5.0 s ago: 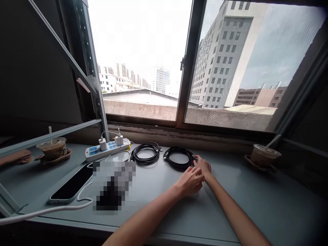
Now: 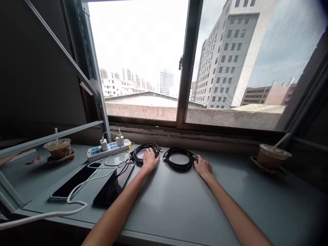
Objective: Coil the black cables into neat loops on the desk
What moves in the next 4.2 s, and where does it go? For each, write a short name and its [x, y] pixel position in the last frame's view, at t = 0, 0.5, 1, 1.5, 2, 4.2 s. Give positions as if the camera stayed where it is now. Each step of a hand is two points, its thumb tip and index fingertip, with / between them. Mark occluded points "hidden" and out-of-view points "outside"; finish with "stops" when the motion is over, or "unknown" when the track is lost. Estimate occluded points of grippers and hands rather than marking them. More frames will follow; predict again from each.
black HDMI cable: [145, 153] [145, 153] [146, 151] [146, 151] [145, 151] [180, 115]
left hand: [160, 155]/[155, 152] [157, 152]/[154, 153] [155, 153]/[154, 155] [157, 151]/[154, 149] [156, 152]/[155, 153] [119, 101]/[130, 106]
right hand: [194, 159]/[197, 157] [194, 159]/[196, 158] [194, 160]/[197, 158] [196, 161]/[196, 158] [196, 161]/[196, 158] [275, 104]/[258, 87]

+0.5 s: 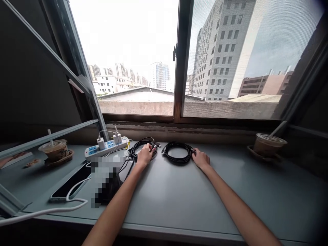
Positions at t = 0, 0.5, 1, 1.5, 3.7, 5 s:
black HDMI cable: [143, 150] [144, 148] [144, 148] [143, 148] [174, 109] [175, 111]
left hand: [155, 148]/[152, 150] [153, 149]/[152, 152] [155, 147]/[152, 145] [154, 148]/[153, 150] [109, 97]/[122, 103] [128, 97]/[132, 107]
right hand: [192, 153]/[195, 151] [193, 153]/[195, 152] [194, 154]/[195, 151] [194, 154]/[194, 152] [270, 92]/[254, 74] [269, 86]/[264, 72]

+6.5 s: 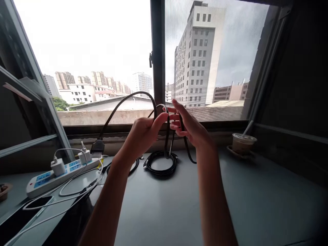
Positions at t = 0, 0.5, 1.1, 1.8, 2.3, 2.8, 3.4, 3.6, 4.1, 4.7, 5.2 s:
black HDMI cable: [161, 120] [165, 123] [179, 117] [155, 128] [162, 121] [168, 125] [169, 120] [161, 120] [158, 124] [146, 122] [142, 125]
left hand: [168, 114]/[153, 140] [178, 142]/[161, 145] [158, 130]/[147, 99] [135, 110]/[135, 126] [136, 108]/[125, 131] [160, 131]/[161, 141] [161, 124]/[166, 130] [144, 116]/[148, 121] [152, 116]/[153, 114] [128, 102]/[131, 118] [101, 106]/[109, 126]
right hand: [171, 99]/[164, 111] [164, 114]/[166, 115] [184, 94]/[183, 91] [150, 114]/[155, 114] [166, 102]/[166, 108] [166, 111]/[184, 122] [168, 107]/[184, 122] [164, 112]/[177, 121] [163, 111]/[170, 105] [148, 128]/[155, 128] [139, 122]/[159, 130]

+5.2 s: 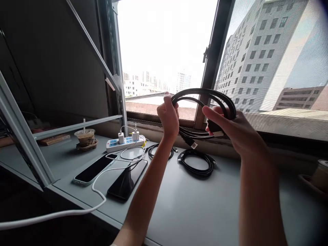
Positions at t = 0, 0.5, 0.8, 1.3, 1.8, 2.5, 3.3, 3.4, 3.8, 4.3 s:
black HDMI cable: [201, 115] [204, 124] [201, 113] [205, 120] [215, 122] [214, 119] [214, 109] [212, 109] [207, 132] [200, 155]
left hand: [167, 93]/[171, 111] [188, 93]/[178, 112] [189, 86]/[177, 105] [201, 95]/[199, 104] [207, 119]/[206, 129] [203, 113]/[199, 114] [197, 120]/[197, 127] [196, 120]/[196, 126] [196, 136]/[195, 142] [187, 157]/[187, 158]
right hand: [202, 110]/[217, 123] [215, 102]/[215, 119] [204, 108]/[216, 86] [215, 105]/[214, 96] [226, 110]/[226, 105] [229, 114]/[224, 114] [230, 108]/[226, 109] [228, 114]/[224, 113] [218, 137]/[217, 134] [209, 160]/[211, 156]

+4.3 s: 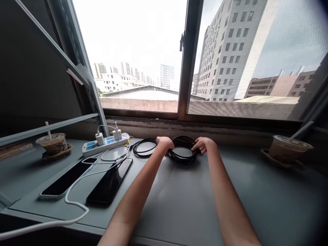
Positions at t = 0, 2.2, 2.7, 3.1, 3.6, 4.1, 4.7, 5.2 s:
left hand: [171, 151]/[171, 151] [167, 159]/[168, 163] [154, 184]/[158, 187] [152, 193]/[154, 201] [151, 193]/[152, 201] [155, 193]/[155, 203] [154, 183]/[153, 197] [155, 151]/[157, 150]
right hand: [192, 149]/[193, 146] [325, 216]/[294, 215] [260, 207]/[256, 221] [243, 211]/[244, 225] [241, 210]/[243, 225] [240, 205]/[243, 225] [236, 180]/[236, 197] [196, 153]/[199, 162]

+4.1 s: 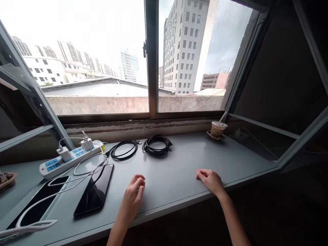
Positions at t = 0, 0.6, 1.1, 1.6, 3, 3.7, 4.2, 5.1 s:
black HDMI cable: [124, 150] [124, 150] [124, 150] [126, 153] [136, 154] [129, 147] [129, 130] [139, 115]
left hand: [143, 184]/[144, 191] [140, 177]/[142, 187] [135, 153]/[137, 151] [138, 157]/[136, 159] [150, 154]/[148, 153] [133, 142]/[137, 148] [139, 107]/[145, 109] [105, 100]/[119, 112]
right hand: [196, 170]/[199, 181] [193, 157]/[194, 167] [168, 145]/[171, 152] [171, 145]/[175, 152] [168, 152]/[173, 158] [165, 152]/[170, 159] [144, 114]/[143, 126] [163, 99]/[159, 99]

